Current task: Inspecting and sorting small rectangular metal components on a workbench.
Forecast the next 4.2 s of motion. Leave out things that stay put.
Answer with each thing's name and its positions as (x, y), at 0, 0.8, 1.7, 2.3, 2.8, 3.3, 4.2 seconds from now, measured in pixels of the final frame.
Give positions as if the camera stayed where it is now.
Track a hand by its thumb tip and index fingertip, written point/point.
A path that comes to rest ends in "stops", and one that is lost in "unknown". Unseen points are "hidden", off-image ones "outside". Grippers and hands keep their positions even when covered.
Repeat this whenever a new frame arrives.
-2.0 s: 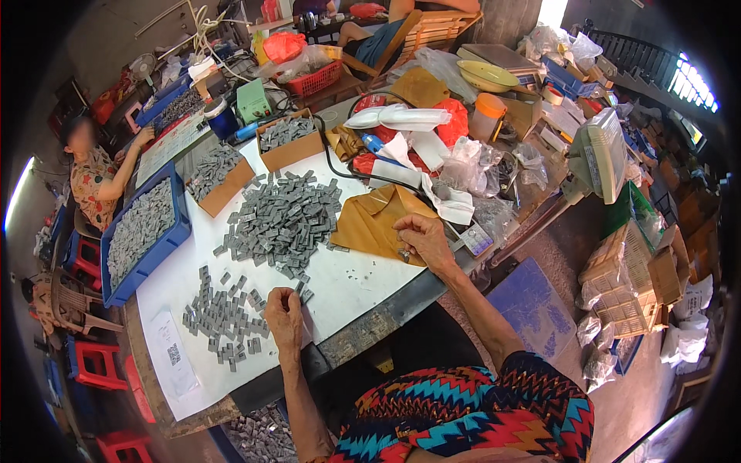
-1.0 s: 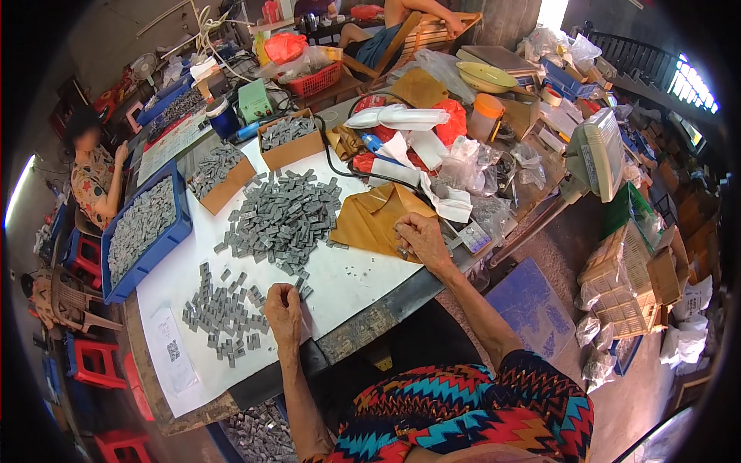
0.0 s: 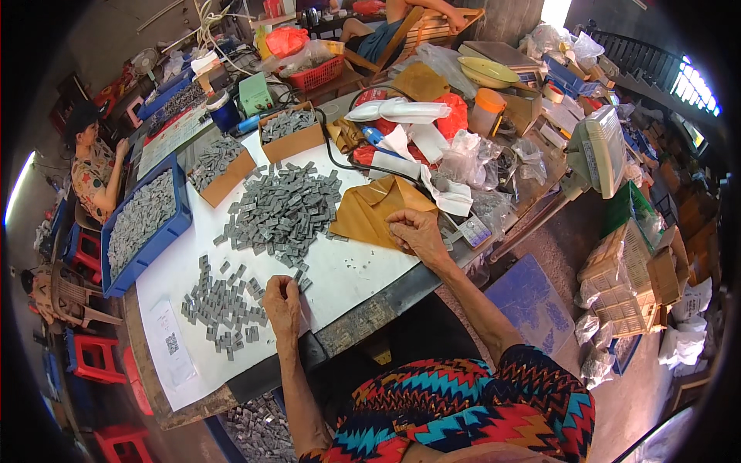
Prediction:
small gray rectangular metal piece: hidden hidden hidden hidden hidden (307, 274) (333, 308)
left hand: (290, 282)/(290, 285) (291, 282)/(291, 285) (288, 278)/(288, 280) (288, 280)/(288, 283) (288, 278)/(291, 280) (299, 283)/(303, 284) (337, 312)/(339, 310)
right hand: (391, 227)/(388, 223) (396, 224)/(394, 219) (403, 215)/(401, 210) (406, 220)/(404, 213) (411, 218)/(410, 212) (385, 231)/(383, 227) (338, 302)/(334, 301)

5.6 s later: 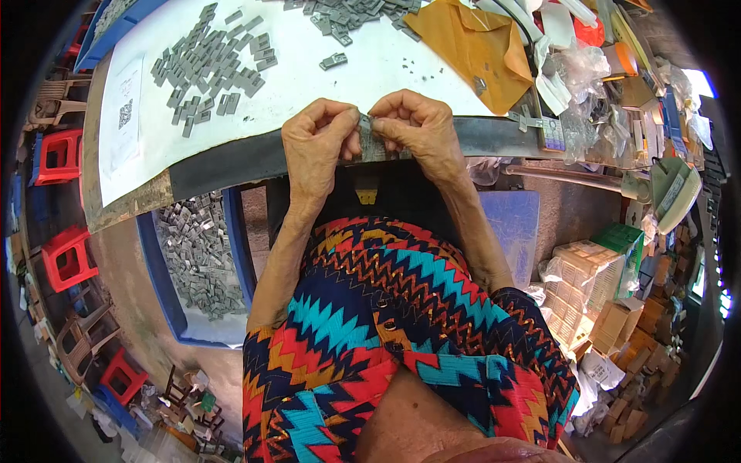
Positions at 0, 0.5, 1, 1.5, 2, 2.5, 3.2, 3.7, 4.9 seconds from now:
small gray rectangular metal piece: (365, 119) (368, 124) (361, 121) (364, 119) (360, 115) (285, 78) hidden hidden (274, 79)
left hand: (354, 113)/(358, 112) (360, 118)/(364, 122) (353, 110)/(357, 113) (355, 111)/(357, 111) (360, 122)/(361, 106) (285, 87)/(279, 79) (328, 67)/(324, 56) (335, 64)/(332, 54) (373, 103)/(381, 90)
right hand: (375, 127)/(374, 115) (376, 130)/(377, 122) (373, 117)/(371, 117) (375, 115)/(372, 116) (377, 111)/(376, 112) (390, 96)/(380, 94) (456, 102)/(445, 98) (497, 80)/(494, 75) (500, 57)/(496, 64)

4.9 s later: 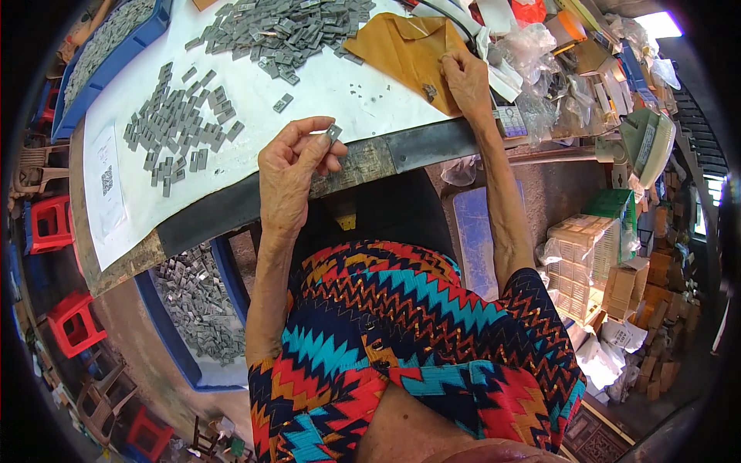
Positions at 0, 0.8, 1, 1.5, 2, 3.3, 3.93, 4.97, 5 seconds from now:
small gray rectangular metal piece: (332, 134) (342, 115) (335, 117) (340, 125) (336, 130) (334, 145) (343, 151) (346, 158) (346, 158)
left hand: (325, 136)/(331, 122) (336, 119)/(335, 108) (330, 122)/(328, 111) (330, 129)/(332, 126) (334, 136)/(337, 115) (335, 151)/(342, 140) (334, 148)/(344, 138) (333, 151)/(337, 145) (334, 151)/(337, 145)
right hand: (444, 59)/(442, 66) (356, 108)/(348, 117) (354, 114)/(339, 117) (344, 125)/(344, 127) (348, 127)/(347, 130) (351, 140)/(353, 145) (352, 143)/(353, 148) (352, 150)/(346, 154) (353, 151)/(347, 155)

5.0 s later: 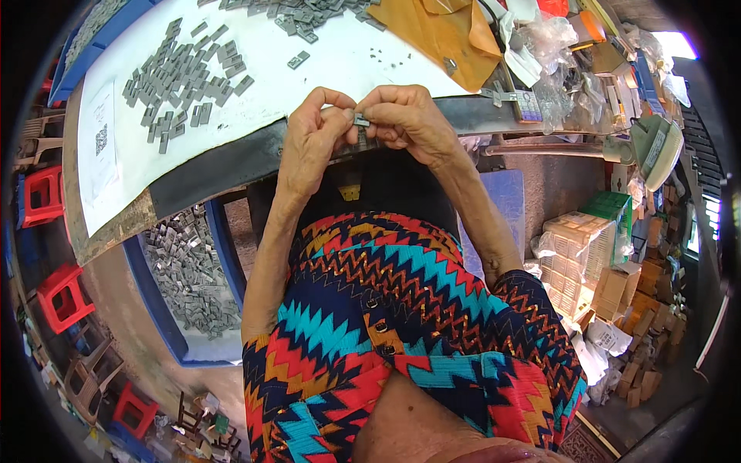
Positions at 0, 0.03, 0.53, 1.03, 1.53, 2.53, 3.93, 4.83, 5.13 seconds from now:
small gray rectangular metal piece: (361, 120) (361, 120) (357, 119) (349, 117) (354, 115) (252, 96) hidden hidden hidden
small gray rectangular metal piece: (298, 59) (298, 59) (298, 59) (298, 59) (298, 59) (298, 59) (304, 58) (341, 84) (351, 95)
left hand: (349, 111)/(353, 106) (350, 112)/(353, 107) (349, 116)/(350, 109) (343, 114)/(346, 110) (345, 115)/(346, 109) (252, 104)/(244, 99) (298, 68)/(289, 62) (327, 85)/(341, 68) (343, 93)/(348, 79)
right hand: (369, 112)/(362, 116) (370, 113)/(363, 117) (364, 115)/(356, 117) (361, 115)/(354, 116) (362, 122)/(355, 110) (366, 102)/(360, 94) (461, 57)/(458, 57) (449, 58)/(454, 57) (451, 54)/(456, 53)

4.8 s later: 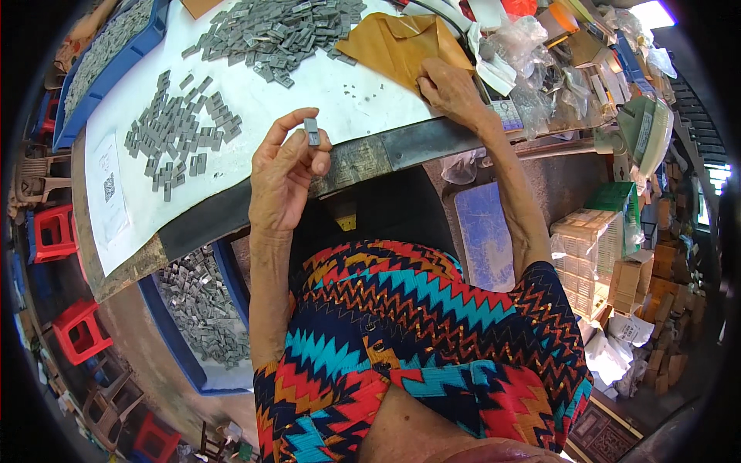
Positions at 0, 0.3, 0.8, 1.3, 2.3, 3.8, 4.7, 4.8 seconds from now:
small gray rectangular metal piece: (311, 131) (322, 140) (331, 145) (348, 103) (330, 116) (323, 138) (326, 144) (331, 144)
left hand: (301, 132)/(314, 112) (317, 137)/(322, 122) (330, 143)/(333, 125) (347, 107)/(356, 102) (325, 113)/(329, 116) (320, 136)/(325, 122) (314, 138)/(325, 135) (320, 135)/(328, 132)
right hand: (422, 81)/(427, 79) (424, 76)/(429, 74) (429, 68)/(430, 75) (375, 100)/(376, 108) (337, 117)/(340, 123) (338, 138)/(341, 145) stops

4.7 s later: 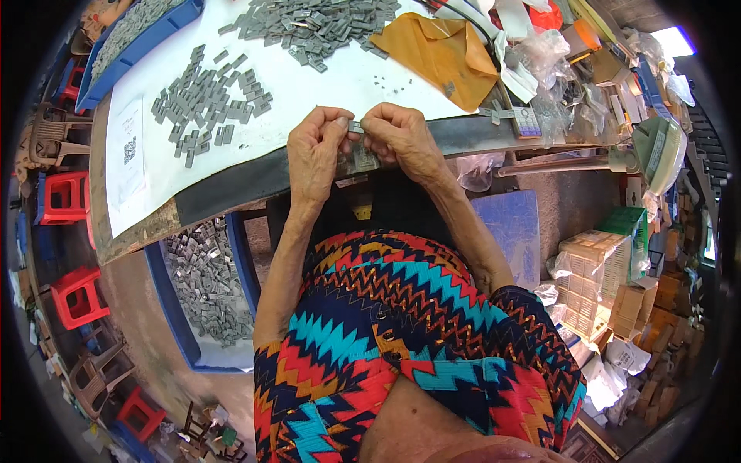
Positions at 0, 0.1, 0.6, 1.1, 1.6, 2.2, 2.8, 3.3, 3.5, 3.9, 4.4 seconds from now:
small gray rectangular metal piece: (355, 126) (360, 127) (359, 135) (293, 117) (263, 117) hidden hidden hidden hidden hidden hidden
small gray rectangular metal piece: hidden hidden hidden hidden hidden hidden (302, 64) (302, 68) (310, 78) (328, 110) (355, 109)
left hand: (344, 119)/(354, 119) (350, 118)/(357, 116) (355, 146)/(353, 129) (295, 123)/(290, 115) (263, 125)/(256, 118) (302, 67)/(297, 54) (305, 70)/(303, 60) (304, 75)/(308, 58) (309, 83)/(312, 68) (327, 109)/(334, 92) (357, 111)/(358, 93)
right hand: (365, 124)/(366, 131) (367, 120)/(368, 127) (366, 130)/(365, 137) (342, 112)/(338, 118) (375, 121)/(370, 126) (387, 128)/(381, 132) (414, 110)/(406, 112) (471, 79)/(472, 76) (461, 86)/(461, 82) (454, 85)/(458, 82) (458, 77)/(460, 79)

